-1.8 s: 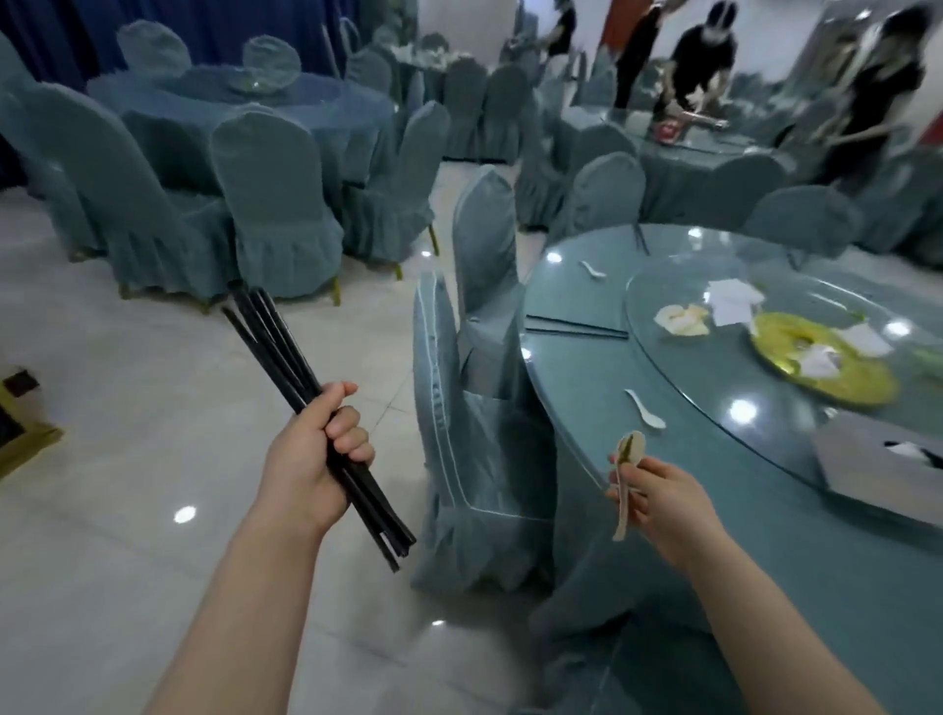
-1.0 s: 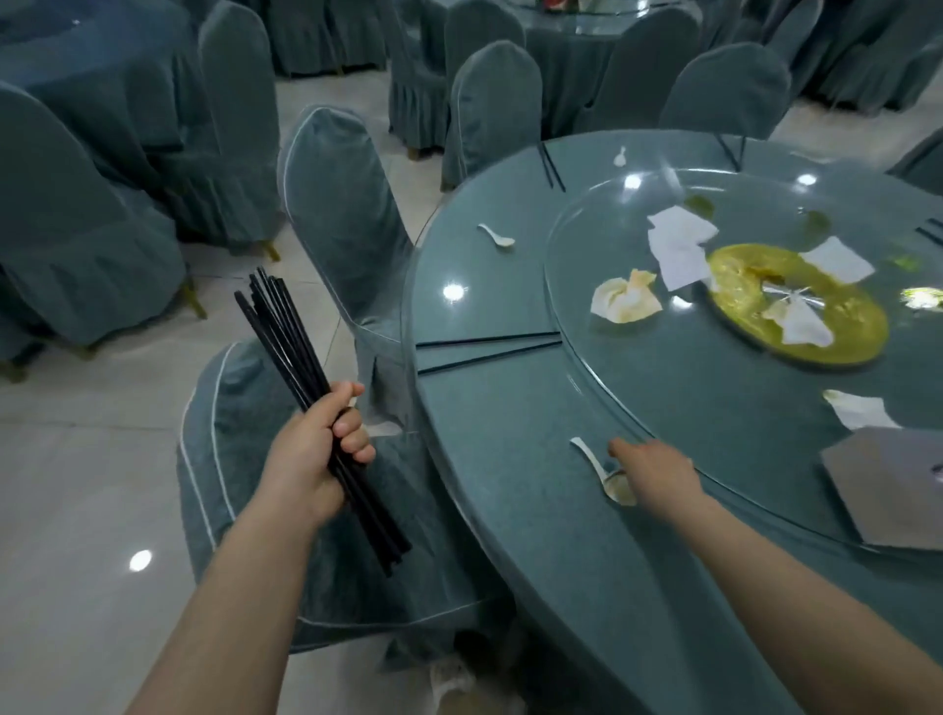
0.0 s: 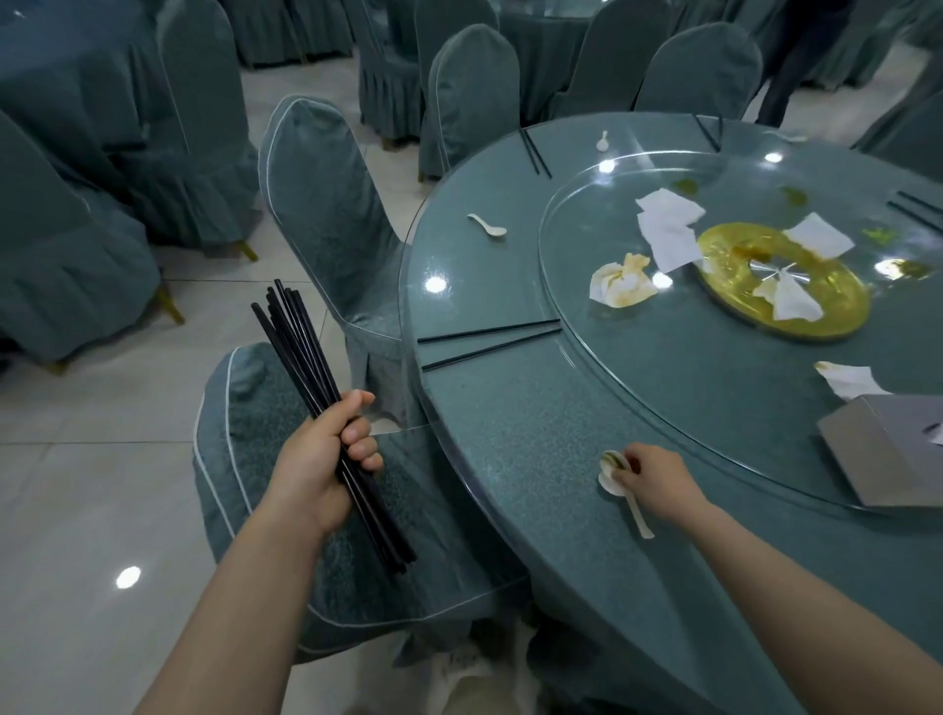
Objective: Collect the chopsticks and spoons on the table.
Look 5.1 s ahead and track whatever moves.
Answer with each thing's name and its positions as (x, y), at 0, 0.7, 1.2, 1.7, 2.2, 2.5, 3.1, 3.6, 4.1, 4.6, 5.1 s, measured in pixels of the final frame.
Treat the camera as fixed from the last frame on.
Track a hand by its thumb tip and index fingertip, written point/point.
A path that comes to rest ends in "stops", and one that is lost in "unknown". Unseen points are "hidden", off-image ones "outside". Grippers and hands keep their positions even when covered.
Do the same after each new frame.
bundle of black chopsticks: (334, 426) (325, 420) (274, 418) (322, 340) (319, 331) (317, 342) outside outside outside (27, 155) (193, 74)
stack of white spoons: (619, 467) (601, 468) (561, 419) (536, 363) (518, 339) (516, 362) (201, 402) outside outside (216, 172) (349, 185)
pair of black chopsticks: (489, 341) (489, 341) (489, 341) (489, 341) (472, 344) (475, 348) (121, 391) outside hidden hidden hidden
left hand: (358, 392)/(369, 398) (355, 386)/(362, 394) (306, 377)/(312, 387) (347, 312)/(358, 316) (338, 305)/(349, 308) (334, 311)/(345, 316) (3, 468)/(11, 473) outside outside (28, 123)/(30, 135) (209, 53)/(199, 63)
right hand: (617, 473)/(626, 478) (592, 469)/(606, 474) (539, 423)/(547, 438) (552, 369)/(538, 361) (533, 335)/(527, 335) (522, 363)/(529, 364) (187, 426)/(202, 442) outside outside (211, 184)/(197, 176) (344, 192)/(340, 185)

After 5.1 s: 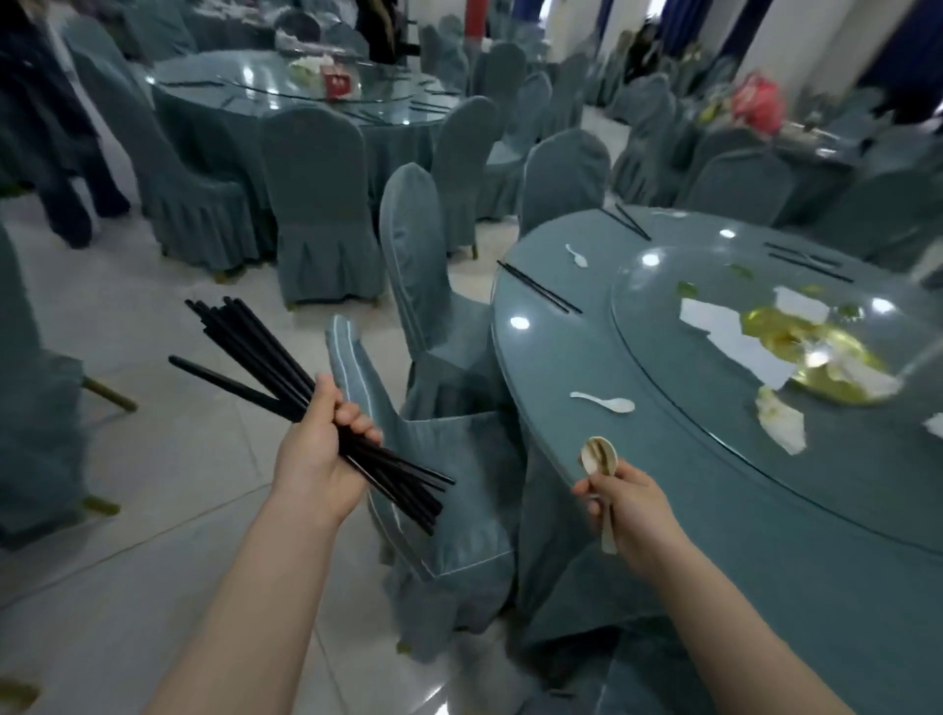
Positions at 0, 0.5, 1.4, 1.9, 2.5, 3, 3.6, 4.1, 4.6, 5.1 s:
bundle of black chopsticks: (320, 417) (399, 331) (307, 301) (138, 319) (164, 237) (284, 157) (398, 136) (449, 164) (451, 168) (405, 140)
stack of white spoons: (601, 472) (624, 420) (550, 350) (430, 336) (368, 250) (427, 220) (509, 252) (554, 298) (531, 266) (436, 141)
white ceramic spoon: (606, 402) (606, 402) (541, 360) (423, 348) (363, 259) (420, 225) hidden hidden hidden hidden
pair of black chopsticks: (539, 288) (539, 288) (539, 288) (539, 288) (539, 288) (539, 288) (539, 288) (538, 287) (522, 249) (426, 130)
left hand: (326, 367)/(338, 398) (404, 306)/(414, 322) (318, 274)/(324, 291) (156, 287)/(156, 306) (178, 219)/(175, 227) (296, 142)/(293, 152) (413, 128)/(405, 133) (461, 158)/(456, 162) (465, 163)/(463, 166) (419, 135)/(419, 133)
right hand: (593, 482)/(582, 475) (620, 421)/(618, 421) (540, 349)/(538, 343) (425, 328)/(414, 323) (363, 246)/(355, 242) (425, 215)/(420, 211) (501, 259)/(497, 261) (547, 299)/(555, 302) (525, 269)/(525, 272) (424, 146)/(426, 150)

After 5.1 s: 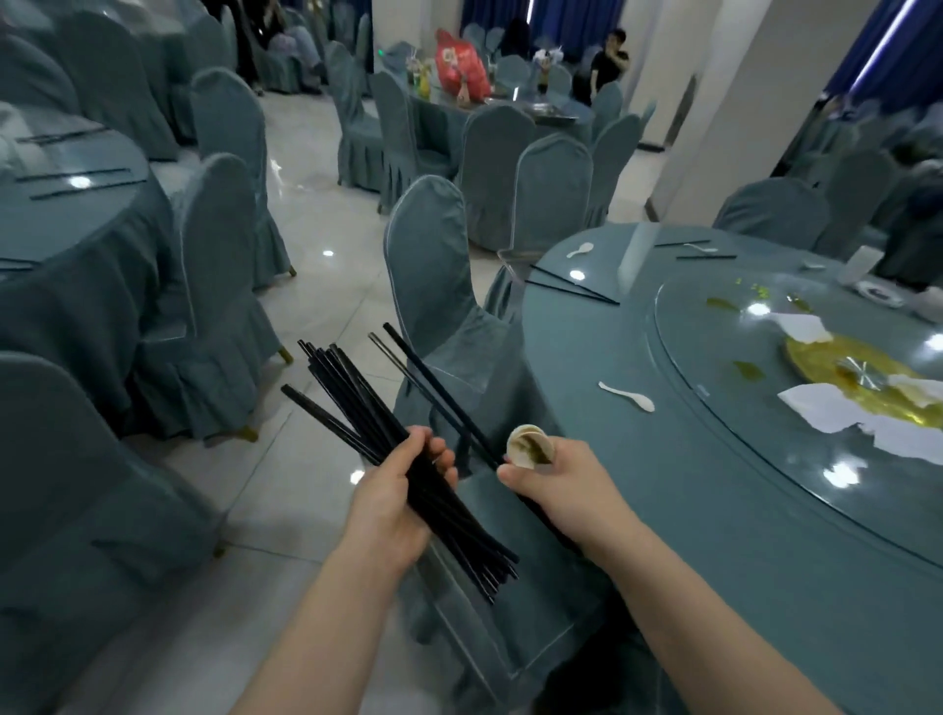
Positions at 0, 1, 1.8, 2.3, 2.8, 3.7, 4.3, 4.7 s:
bundle of black chopsticks: (404, 466) (239, 301) (398, 220) (482, 214) (528, 228) (497, 203) (487, 191) (479, 193)
stack of white spoons: (530, 450) (362, 304) (502, 319) (625, 385) (638, 382) (583, 288) (583, 296) (568, 274)
pair of black chopsticks: (573, 286) (573, 286) (573, 286) (573, 286) (573, 286) (566, 293) (561, 291) (551, 266)
left hand: (428, 429)/(436, 433) (253, 280)/(267, 281) (414, 210)/(414, 210) (497, 209)/(497, 209) (542, 224)/(542, 224) (509, 198)/(509, 198) (499, 180)/(495, 185) (489, 183)/(490, 186)
right hand: (499, 471)/(526, 486) (342, 314)/(342, 314) (499, 315)/(495, 317) (612, 379)/(607, 396) (634, 382)/(632, 390) (589, 293)/(592, 291) (577, 299)/(586, 302) (564, 279)/(565, 279)

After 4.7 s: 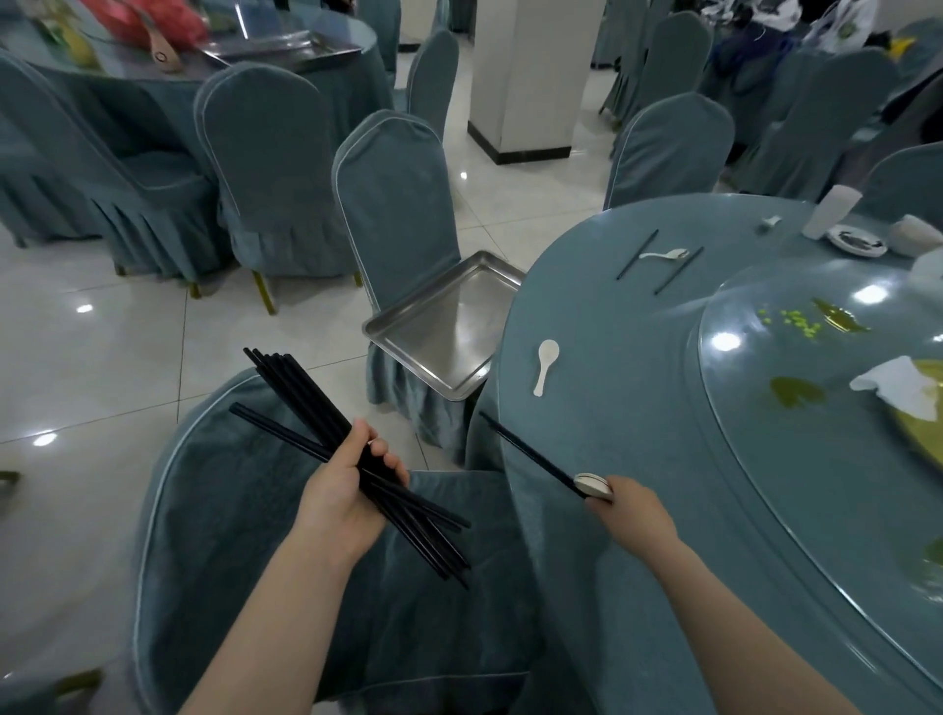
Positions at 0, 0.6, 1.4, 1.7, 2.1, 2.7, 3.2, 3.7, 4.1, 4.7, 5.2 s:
bundle of black chopsticks: (358, 463) (262, 433) (256, 346) (265, 287) (278, 244) (337, 197) (393, 161) (444, 170) (444, 169) (438, 171) (441, 177)
stack of white spoons: (594, 486) (353, 427) (355, 403) (351, 345) (341, 313) (397, 264) (479, 330) (551, 353) (555, 351) (558, 340) (538, 339)
pair of black chopsticks: (542, 461) (324, 412) hidden hidden hidden hidden hidden hidden hidden hidden hidden
left hand: (366, 416)/(376, 432) (286, 388)/(295, 392) (282, 322)/(276, 315) (288, 265)/(282, 256) (300, 230)/(297, 221) (352, 186)/(365, 188) (410, 159)/(411, 152) (460, 171)/(461, 163) (459, 169)/(462, 163) (452, 172)/(456, 165) (455, 178)/(460, 172)
right hand: (589, 497)/(598, 505) (329, 441)/(346, 468) (328, 415)/(331, 431) (320, 350)/(330, 362) (316, 331)/(318, 314) (375, 263)/(380, 268) (480, 322)/(475, 337) (542, 351)/(552, 364) (546, 356)/(551, 362) (551, 344)/(557, 340) (537, 348)/(536, 344)

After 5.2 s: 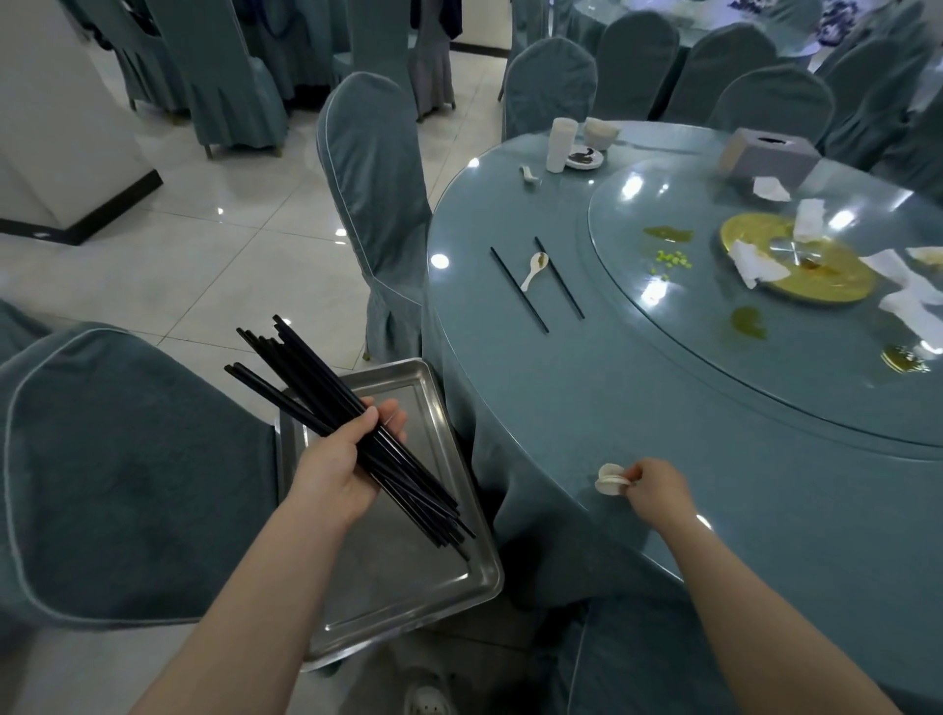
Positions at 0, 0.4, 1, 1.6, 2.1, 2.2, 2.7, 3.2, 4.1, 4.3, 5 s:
bundle of black chopsticks: (357, 435) (343, 429) (69, 400) outside outside outside (106, 178) (214, 132) (434, 145) (448, 152) (469, 133)
stack of white spoons: (614, 476) (603, 476) (347, 361) outside (47, 232) (70, 222) (217, 217) (271, 209) (537, 260) (541, 264) (545, 182)
left hand: (381, 415)/(383, 402) (369, 407)/(370, 396) (38, 365)/(29, 351) outside outside outside (98, 151)/(97, 143) (216, 115)/(221, 111) (445, 137)/(447, 130) (459, 144)/(462, 137) (480, 125)/(482, 116)
right hand: (629, 489)/(624, 486) (620, 483)/(603, 477) (339, 372)/(327, 366) outside (30, 223)/(38, 229) (58, 213)/(58, 216) (217, 225)/(211, 214) (269, 215)/(281, 202) (532, 259)/(548, 264) (533, 267)/(536, 272) (540, 183)/(538, 185)

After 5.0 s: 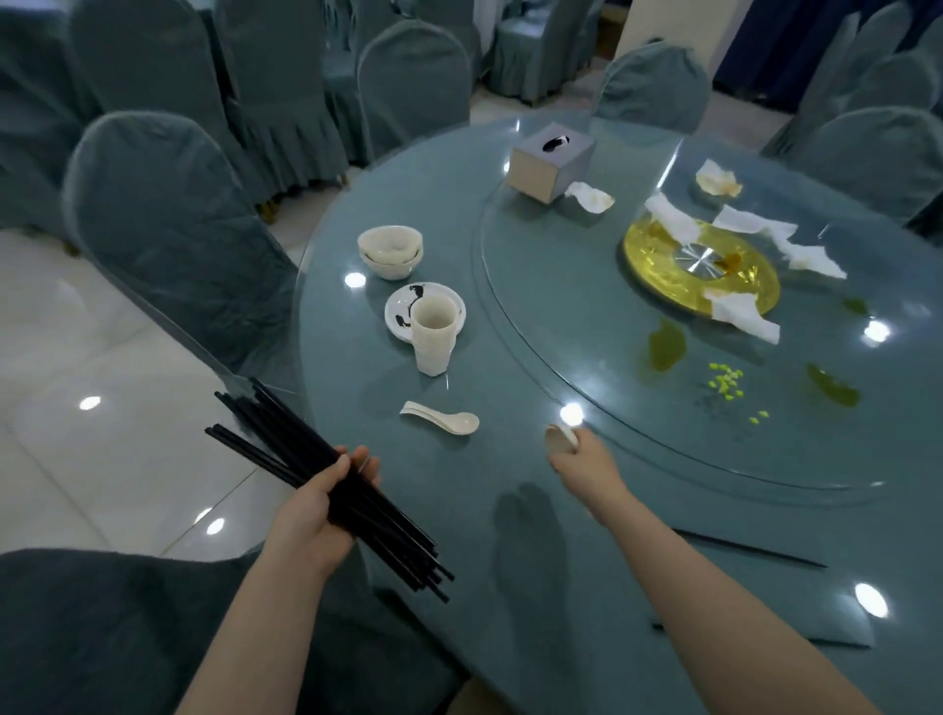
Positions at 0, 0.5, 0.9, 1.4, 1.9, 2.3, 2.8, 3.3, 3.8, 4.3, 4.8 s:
bundle of black chopsticks: (334, 488) (311, 466) (401, 433) (444, 425) (461, 425) stops
stack of white spoons: (561, 439) (488, 409) (566, 407) (653, 449) (709, 476) (834, 604) (888, 687) (775, 579) (632, 466) (539, 401) (519, 410)
pair of black chopsticks: (754, 591) (754, 591) (754, 591) (754, 591) (754, 591) (754, 591) (745, 576) (616, 499) (521, 466) (514, 457) (514, 457)
white ceramic spoon: (441, 419) (443, 416) (519, 422) (597, 457) (647, 477) (757, 576) (801, 636) (703, 560) (577, 482) (503, 434) (447, 412)
left hand: (353, 461)/(350, 452) (331, 438)/(331, 428) (411, 446)/(412, 434) (459, 422)/(458, 404) (524, 437)/(509, 383) (670, 561)/(661, 493) (682, 585)/(677, 561) (544, 501)/(537, 497) (450, 479)/(439, 473) (483, 441)/(484, 455) (425, 425)/(441, 434)
right hand: (552, 445)/(556, 452) (473, 410)/(485, 424) (551, 422)/(558, 418) (632, 464)/(640, 463) (680, 484)/(692, 481) (800, 602)/(811, 606) (844, 676)/(859, 684) (742, 582)/(756, 583) (614, 478)/(618, 473) (515, 417)/(526, 407) (514, 380)/(503, 398)

